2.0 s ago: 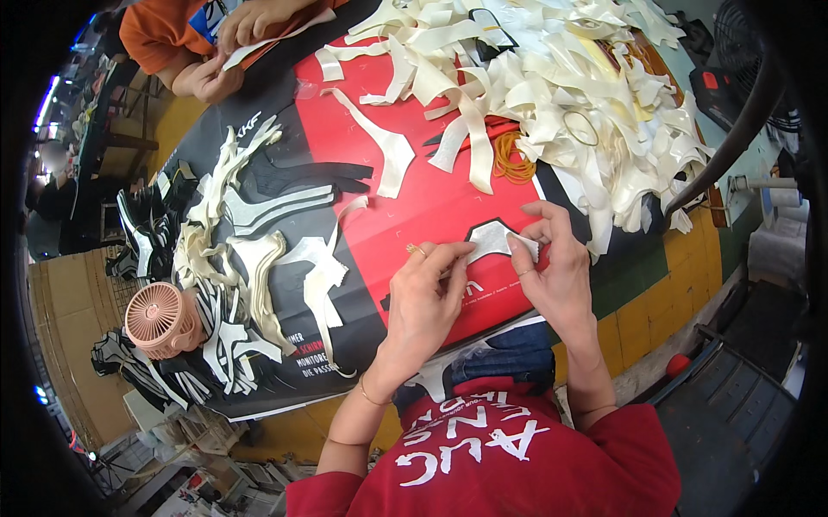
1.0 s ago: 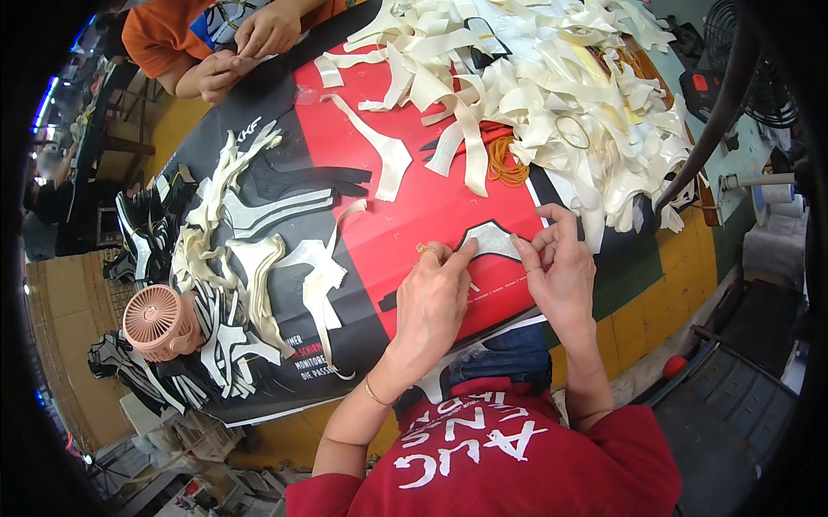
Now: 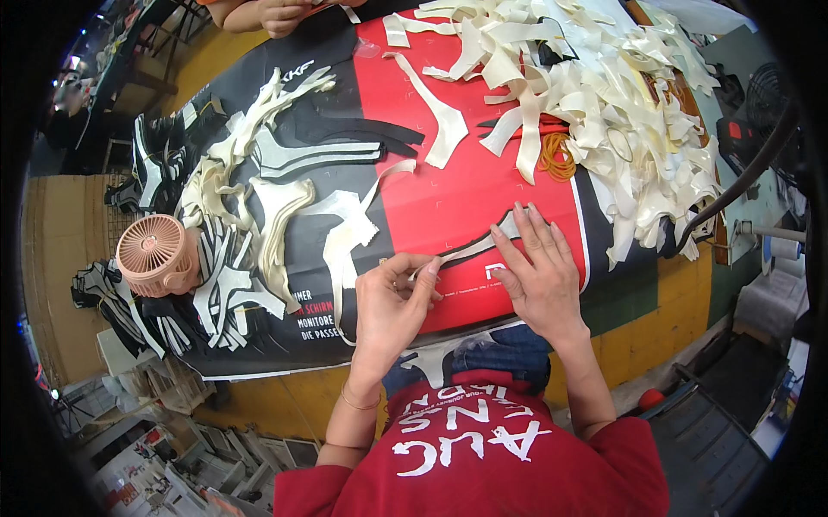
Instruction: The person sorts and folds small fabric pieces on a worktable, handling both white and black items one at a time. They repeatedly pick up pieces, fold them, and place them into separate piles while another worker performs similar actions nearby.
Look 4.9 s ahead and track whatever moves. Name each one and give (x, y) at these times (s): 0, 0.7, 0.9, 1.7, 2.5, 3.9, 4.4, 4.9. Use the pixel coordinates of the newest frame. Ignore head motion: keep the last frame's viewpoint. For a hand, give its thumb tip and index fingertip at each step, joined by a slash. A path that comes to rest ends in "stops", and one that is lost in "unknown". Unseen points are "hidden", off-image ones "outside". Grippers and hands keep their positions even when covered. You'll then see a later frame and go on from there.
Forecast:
black curved fabric piece: hidden hidden hidden hidden hidden (331, 114) (338, 111) (363, 190)
left hand: (436, 263)/(436, 266) (437, 265)/(427, 280) (438, 263)/(428, 278) (417, 269)/(412, 277) (445, 296)/(425, 258) (359, 285)/(337, 257) (416, 297)/(402, 270) (371, 236)/(366, 196)

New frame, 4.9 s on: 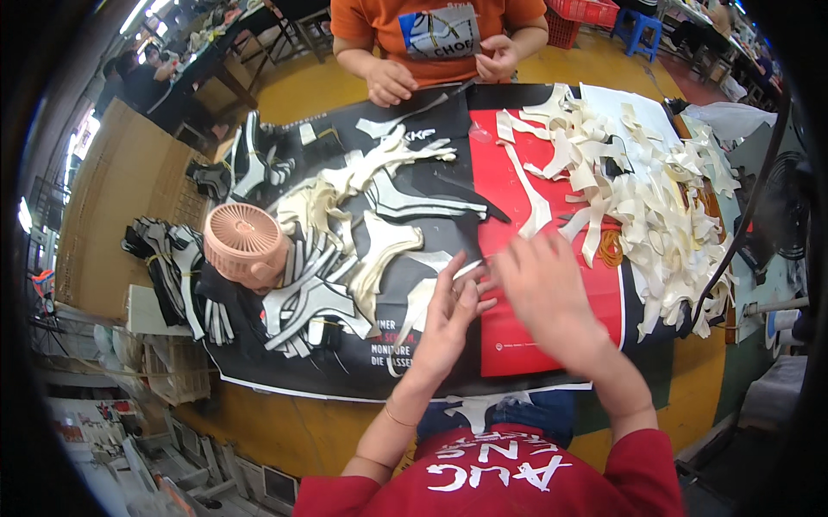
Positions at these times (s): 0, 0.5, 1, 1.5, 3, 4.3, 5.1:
black curved fabric piece: (474, 246) (550, 340) (543, 316) (538, 312) stops
grey curved fabric strip: hidden hidden hidden (502, 318) (527, 368) (552, 313) (556, 314)
cream branched fabric piece: (427, 287) (427, 287) (443, 271) (494, 293) (437, 234) stops
left hand: (472, 283)/(464, 253) (540, 336)/(546, 318) (453, 305)/(445, 294) (493, 337)/(493, 331) (537, 415)/(540, 383) (533, 330)/(539, 316) (532, 327)/(543, 314)
right hand: (508, 283)/(512, 270) (561, 324)/(564, 320) (573, 305)/(581, 296) (489, 311)/(481, 292) (541, 370)/(526, 360) (563, 313)/(580, 294) (582, 321)/(600, 305)

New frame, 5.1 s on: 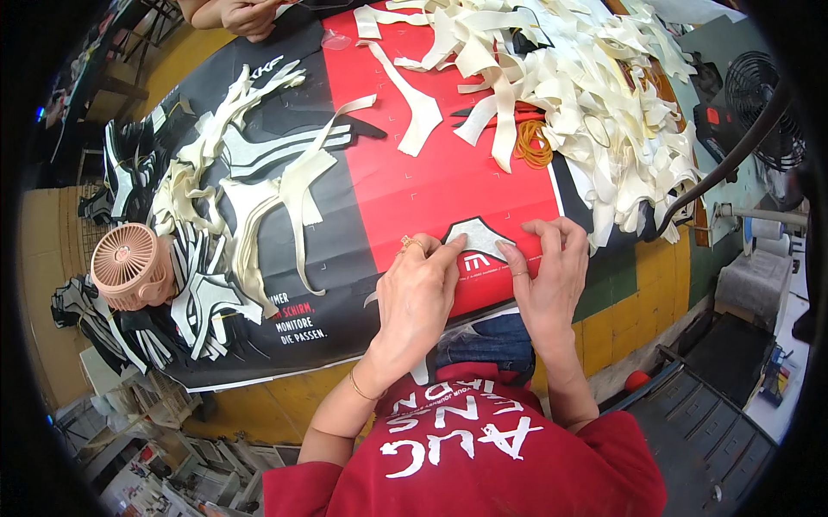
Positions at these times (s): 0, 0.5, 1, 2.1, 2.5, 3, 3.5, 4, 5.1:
black curved fabric piece: (450, 231) (433, 248) (437, 245) (447, 235) (445, 235) (442, 230) (455, 238) (410, 279) hidden
grey curved fabric strip: (476, 237) (452, 241) (447, 245) (457, 236) (455, 236) (454, 223) (467, 240) (416, 278) hidden
left hand: (449, 259)/(459, 240) (400, 279)/(396, 258) (383, 269)/(375, 260) (365, 279)/(355, 266) (357, 281)/(346, 275) (403, 313)/(376, 274) (454, 258)/(424, 220) (371, 296)/(365, 295) (335, 179)/(292, 145)
right hand: (513, 241)/(533, 218) (457, 277)/(456, 236) (452, 277)/(452, 239) (402, 314)/(405, 268) (403, 312)/(404, 267) (462, 271)/(475, 228) (468, 249)/(482, 224) (430, 281)/(438, 254) (298, 81)/(317, 0)

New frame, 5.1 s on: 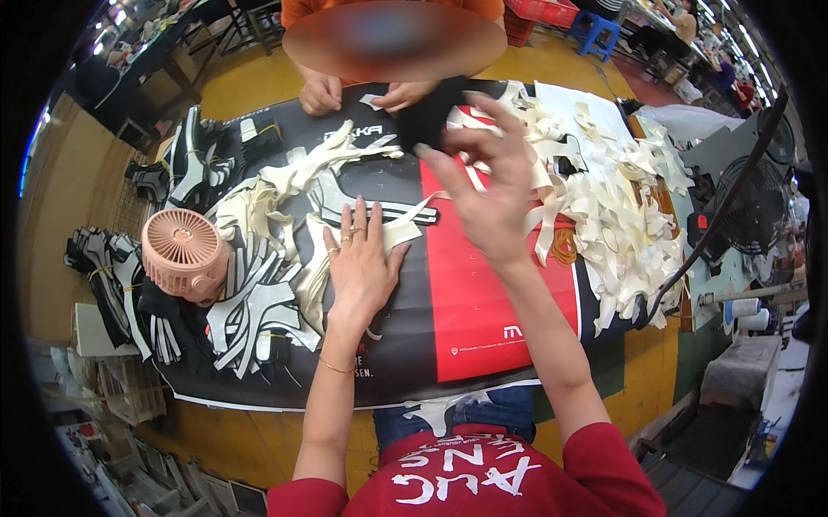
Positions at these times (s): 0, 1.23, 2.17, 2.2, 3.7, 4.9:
black curved fabric piece: (430, 119) (477, 347) (498, 300) stops
grey curved fabric strip: hidden hidden (230, 257) (220, 264) (463, 370) (502, 302)
cream branched fabric piece: (399, 230) (404, 219) (374, 258) stops
left hand: (401, 246)/(371, 206) (402, 237)/(399, 232) (218, 279)/(226, 265) (194, 294)/(203, 279) (454, 376)/(455, 361) (481, 323)/(490, 307)
right hand: (430, 161)/(465, 108) (464, 293)/(466, 263) (405, 258)/(406, 223) (405, 257)/(406, 222) (478, 342)/(500, 304) (513, 307)/(528, 276)

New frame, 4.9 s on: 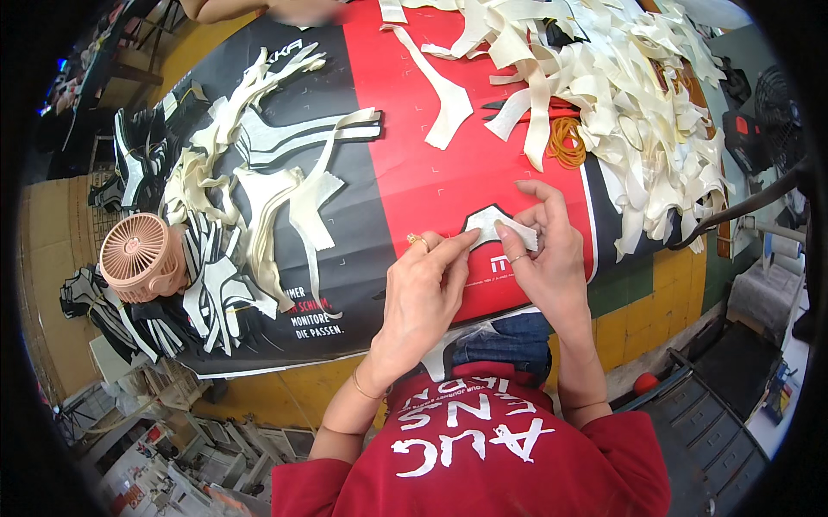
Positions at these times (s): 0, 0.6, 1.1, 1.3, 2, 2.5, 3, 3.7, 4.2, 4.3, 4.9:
black curved fabric piece: (474, 215) (468, 223) (468, 222) (468, 245) (438, 252) (440, 250) (442, 248) (467, 231) (468, 226) (471, 220) (476, 238)
grey curved fabric strip: (489, 224) (493, 224) (494, 224) (474, 240) (465, 236) (465, 237) (465, 237) (483, 230) (483, 226) (487, 227) (484, 245)
left hand: (464, 254)/(474, 232) (467, 263)/(475, 230) (466, 261)/(474, 229) (461, 262)/(469, 232) (402, 287)/(401, 294) (392, 281)/(390, 295) (397, 277)/(391, 294) (384, 282)/(381, 291) (365, 297)/(356, 284) (377, 297)/(369, 283) (478, 269)/(462, 233)
right hand: (506, 227)/(522, 185) (529, 228)/(555, 185) (542, 226)/(562, 192) (478, 264)/(471, 221) (468, 281)/(455, 236) (463, 283)/(456, 235) (464, 280)/(460, 230) (420, 316)/(412, 265) (422, 318)/(414, 267) (443, 305)/(443, 257) (502, 252)/(512, 228)

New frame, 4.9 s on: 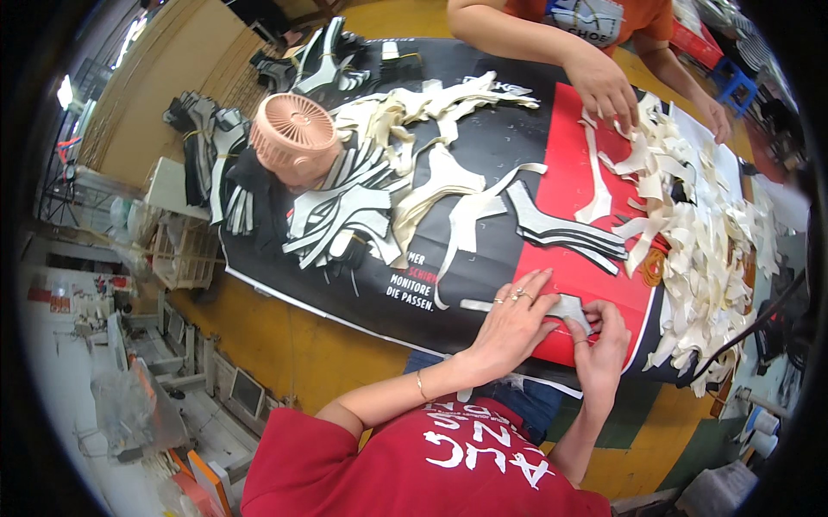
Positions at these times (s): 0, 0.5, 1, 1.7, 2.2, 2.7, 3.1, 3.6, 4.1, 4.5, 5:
black curved fabric piece: (564, 300) (507, 280) hidden hidden hidden hidden hidden hidden hidden hidden hidden
grey curved fabric strip: (567, 308) (506, 289) hidden hidden hidden hidden hidden hidden hidden hidden hidden
small stack of grey-and-black pieces: (554, 229) (544, 224) (528, 269) (566, 270) (565, 338) (371, 208) (362, 226) (356, 249) (361, 273) (346, 314) (353, 294)
thick stack of grey-and-black pieces: (352, 213) (352, 213) (352, 213) (352, 213) (352, 213) (352, 213) (360, 245) (354, 267) (363, 280) (344, 322) (351, 302)
left hand: (549, 325)/(556, 291) (504, 305)/(501, 263) (519, 276)/(503, 237) (541, 277)/(553, 248) (544, 340)/(560, 309) (347, 252)/(336, 201) (346, 244)/(342, 213) (355, 252)/(328, 246) (374, 262)/(364, 242) (358, 283)/(332, 285) (348, 282)/(335, 274)
right hand: (571, 322)/(587, 308) (557, 242)/(571, 211) (530, 292)/(544, 291) (557, 274)/(573, 231) (564, 359)/(580, 332) (398, 211)/(410, 181) (395, 238)/(386, 217) (399, 226)/(400, 213) (380, 268)/(384, 256) (343, 212)/(341, 186) (339, 202)/(342, 194)

